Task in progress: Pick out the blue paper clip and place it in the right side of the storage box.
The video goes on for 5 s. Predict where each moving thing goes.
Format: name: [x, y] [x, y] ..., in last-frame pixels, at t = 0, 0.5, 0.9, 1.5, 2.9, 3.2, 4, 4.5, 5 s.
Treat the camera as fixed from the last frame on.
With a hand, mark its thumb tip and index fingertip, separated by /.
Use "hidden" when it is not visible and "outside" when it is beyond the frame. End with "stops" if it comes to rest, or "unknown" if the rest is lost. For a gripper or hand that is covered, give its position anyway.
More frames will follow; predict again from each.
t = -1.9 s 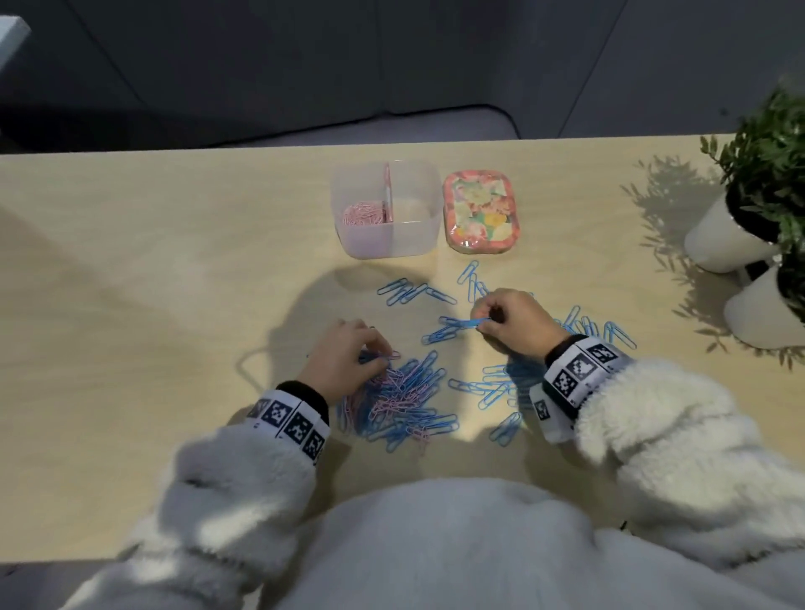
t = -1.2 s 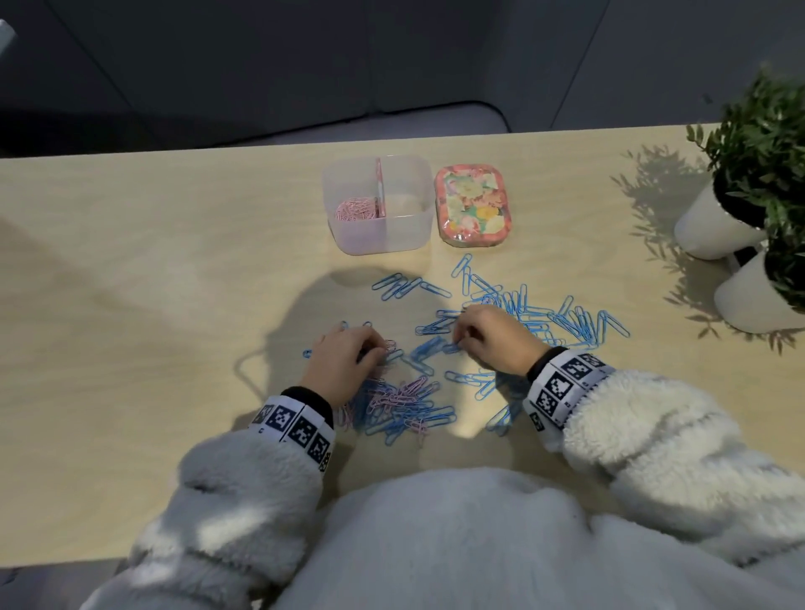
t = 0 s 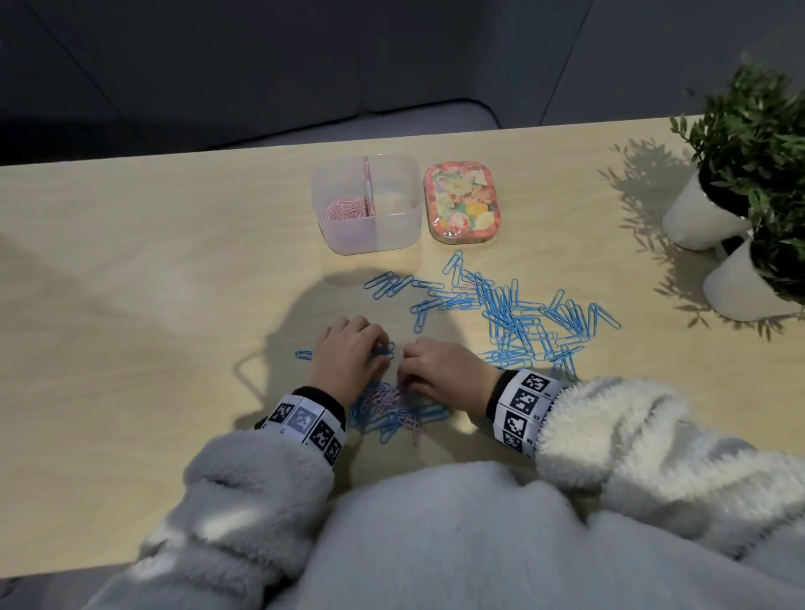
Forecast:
small bunch of pink paper clips: hidden [430, 365] [430, 365] [435, 365] [395, 334] [395, 336] [361, 268] hidden hidden
pink paper clip: hidden hidden hidden hidden [421, 340] [421, 340] [419, 337] [378, 264] [337, 192]
left hand: [389, 355]/[384, 341] [394, 369]/[390, 368] [418, 339]/[409, 325] [437, 364]/[425, 354] [397, 338]/[398, 340] [393, 339]/[398, 337] [365, 266]/[371, 266] [354, 200]/[343, 188] [331, 278]/[347, 276]
right hand: [409, 386]/[404, 382] [479, 285]/[470, 291] [474, 284]/[474, 289] [450, 367]/[459, 359] [437, 363]/[432, 362] [432, 368]/[428, 367] [423, 338]/[436, 342] [425, 335]/[431, 340] [347, 183]/[334, 189]

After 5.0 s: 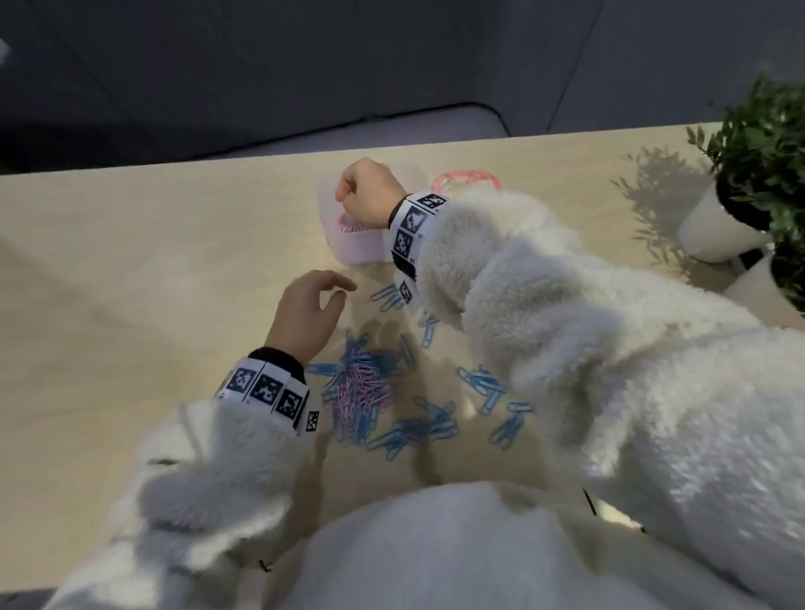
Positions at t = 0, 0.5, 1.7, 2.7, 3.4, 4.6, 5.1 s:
cluster of blue paper clips: [426, 431] [433, 429] [448, 397] [452, 399] [452, 399] hidden hidden
pink paper clip: hidden hidden [445, 383] [475, 321] hidden hidden hidden
left hand: [338, 292]/[354, 290] [423, 432]/[397, 424] [372, 385]/[365, 387] [320, 341]/[341, 342] [371, 391]/[367, 386] [339, 321]/[335, 330] [351, 339]/[352, 336]
right hand: [354, 195]/[341, 201] [434, 414]/[423, 408] [470, 408]/[466, 408] [474, 303]/[476, 304] [459, 374]/[467, 377] [383, 389]/[368, 380] [405, 363]/[402, 360]

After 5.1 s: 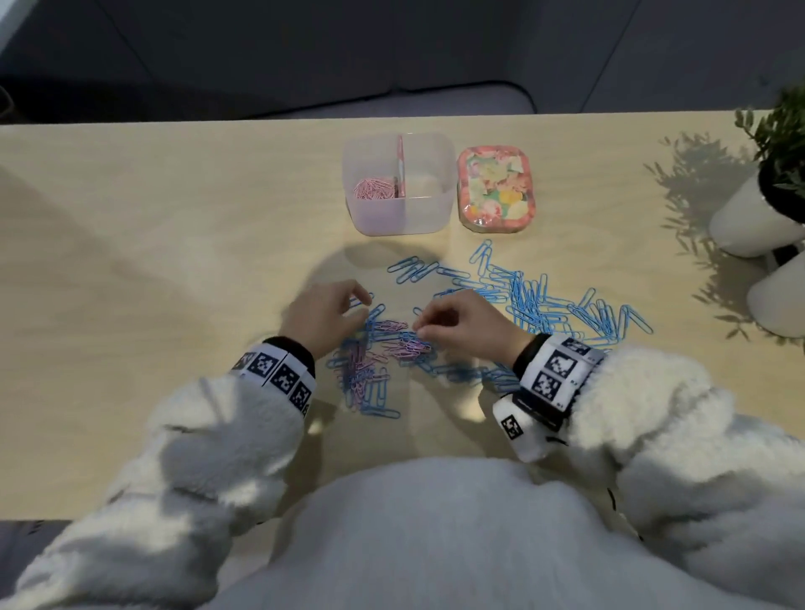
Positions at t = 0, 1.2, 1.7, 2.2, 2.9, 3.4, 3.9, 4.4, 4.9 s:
left hand: [366, 307]/[368, 304] [380, 199]/[384, 210] [371, 137]/[384, 146] [378, 328]/[383, 316] [374, 295]/[385, 288] [370, 324]/[373, 330] [394, 318]/[390, 315] [381, 322]/[386, 320] [381, 324]/[374, 337]
right hand: [419, 334]/[416, 331] [439, 213]/[420, 211] [475, 305]/[447, 305] [403, 352]/[407, 338] [460, 314]/[451, 315] [438, 342]/[439, 344] [451, 337]/[456, 345] [450, 337]/[447, 335] [435, 332]/[432, 339]

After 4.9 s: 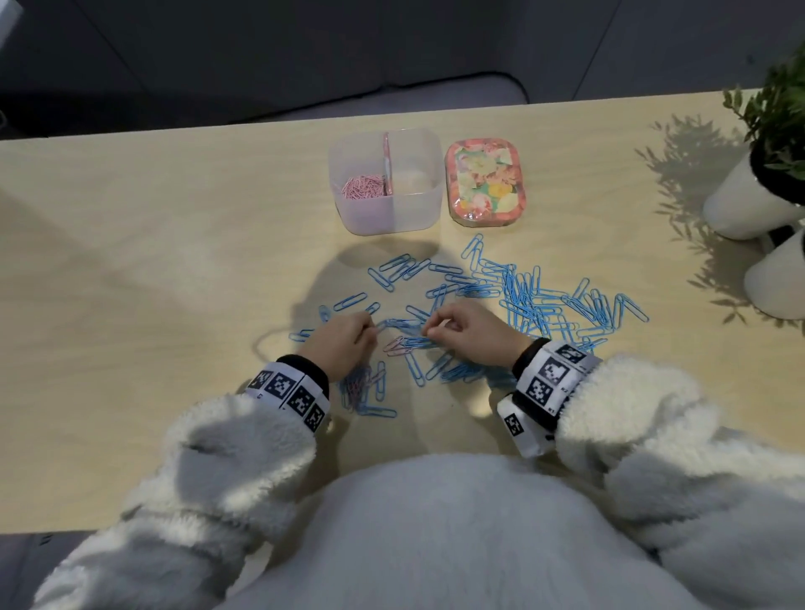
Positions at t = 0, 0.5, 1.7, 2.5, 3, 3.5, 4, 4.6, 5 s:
left hand: [374, 323]/[368, 337] [403, 342]/[393, 338] [365, 171]/[372, 172] [305, 341]/[309, 337] [334, 348]/[329, 351] [314, 342]/[313, 348] [346, 368]/[344, 370] [332, 390]/[323, 400] [335, 381]/[322, 368]
right hand: [428, 329]/[426, 337] [458, 280]/[456, 287] [450, 201]/[428, 196] [351, 345]/[349, 345] [408, 320]/[394, 322] [371, 351]/[372, 353] [400, 334]/[393, 345] [388, 359]/[394, 364] [373, 339]/[390, 352]

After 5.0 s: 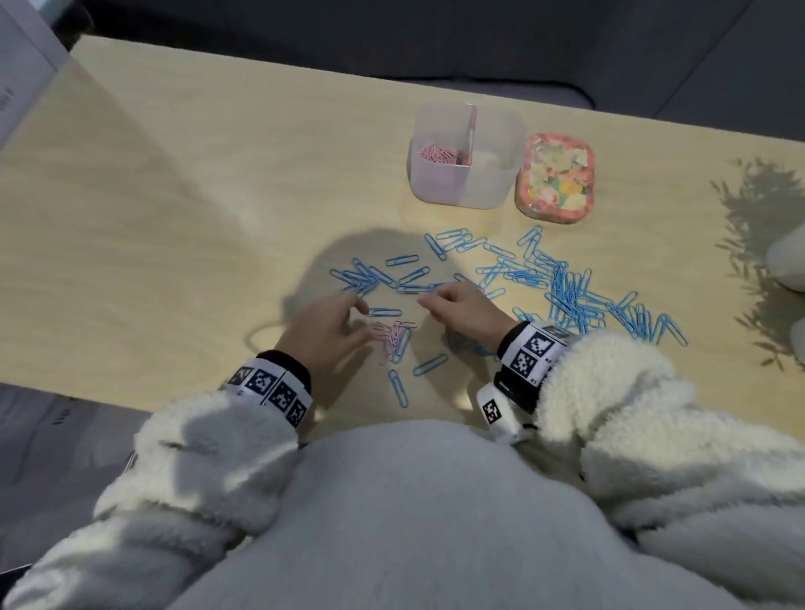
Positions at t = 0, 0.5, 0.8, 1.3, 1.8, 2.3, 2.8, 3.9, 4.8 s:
bunch of pink paper clips: [395, 337] [391, 335] [414, 328] [466, 290] [503, 281] [481, 310] [499, 308] [509, 166] hidden
left hand: [376, 328]/[365, 313] [385, 344]/[374, 330] [385, 329]/[377, 328] [388, 302]/[400, 299] [432, 302]/[426, 311] [429, 322]/[416, 311] [431, 316]/[420, 311] [442, 134]/[459, 128] [380, 303]/[380, 282]
right hand: [420, 298]/[436, 312] [394, 329]/[397, 320] [421, 324]/[426, 324] [465, 291]/[466, 289] [493, 270]/[496, 265] [463, 315]/[465, 305] [483, 291]/[479, 284] [507, 151]/[499, 149] [475, 307]/[472, 315]

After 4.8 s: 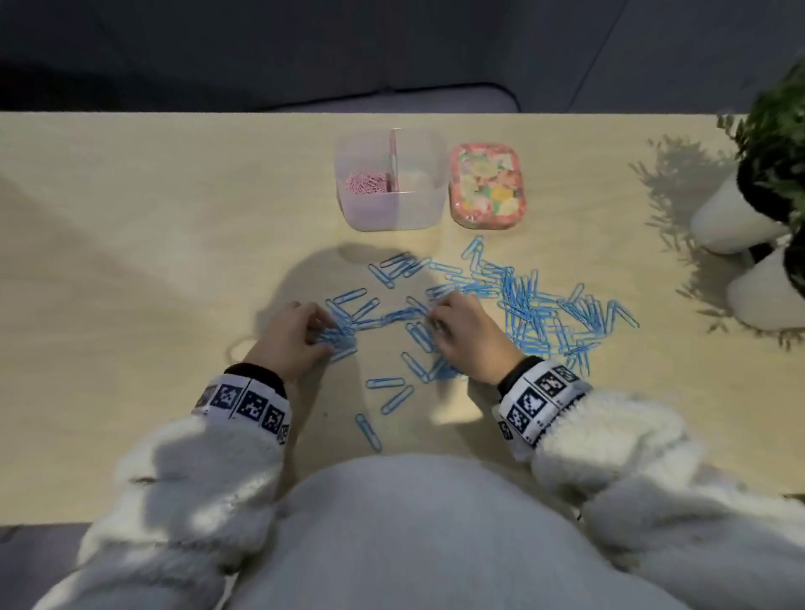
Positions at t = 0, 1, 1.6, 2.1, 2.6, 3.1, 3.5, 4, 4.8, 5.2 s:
bunch of blue paper clips: [335, 336] [358, 299] [384, 311] [379, 299] [399, 236] [427, 149] [417, 182] stops
bunch of blue paper clips: hidden hidden hidden hidden hidden hidden hidden [417, 308] [392, 313] [409, 249]
left hand: [333, 346]/[331, 324] [347, 311]/[347, 283] [366, 309]/[369, 295] [367, 301]/[361, 298] [391, 234]/[389, 235] [426, 164]/[417, 166] [410, 237]/[423, 229] [377, 327]/[377, 278] [375, 304]/[378, 290] [370, 312]/[372, 295]
right hand: [431, 331]/[431, 338] [394, 301]/[379, 289] [407, 309]/[395, 301] [425, 228]/[413, 221] [439, 150]/[428, 148] [490, 251]/[476, 248] [474, 263]/[464, 258] [420, 299]/[440, 290] [410, 312]/[401, 303] [419, 305]/[404, 292]

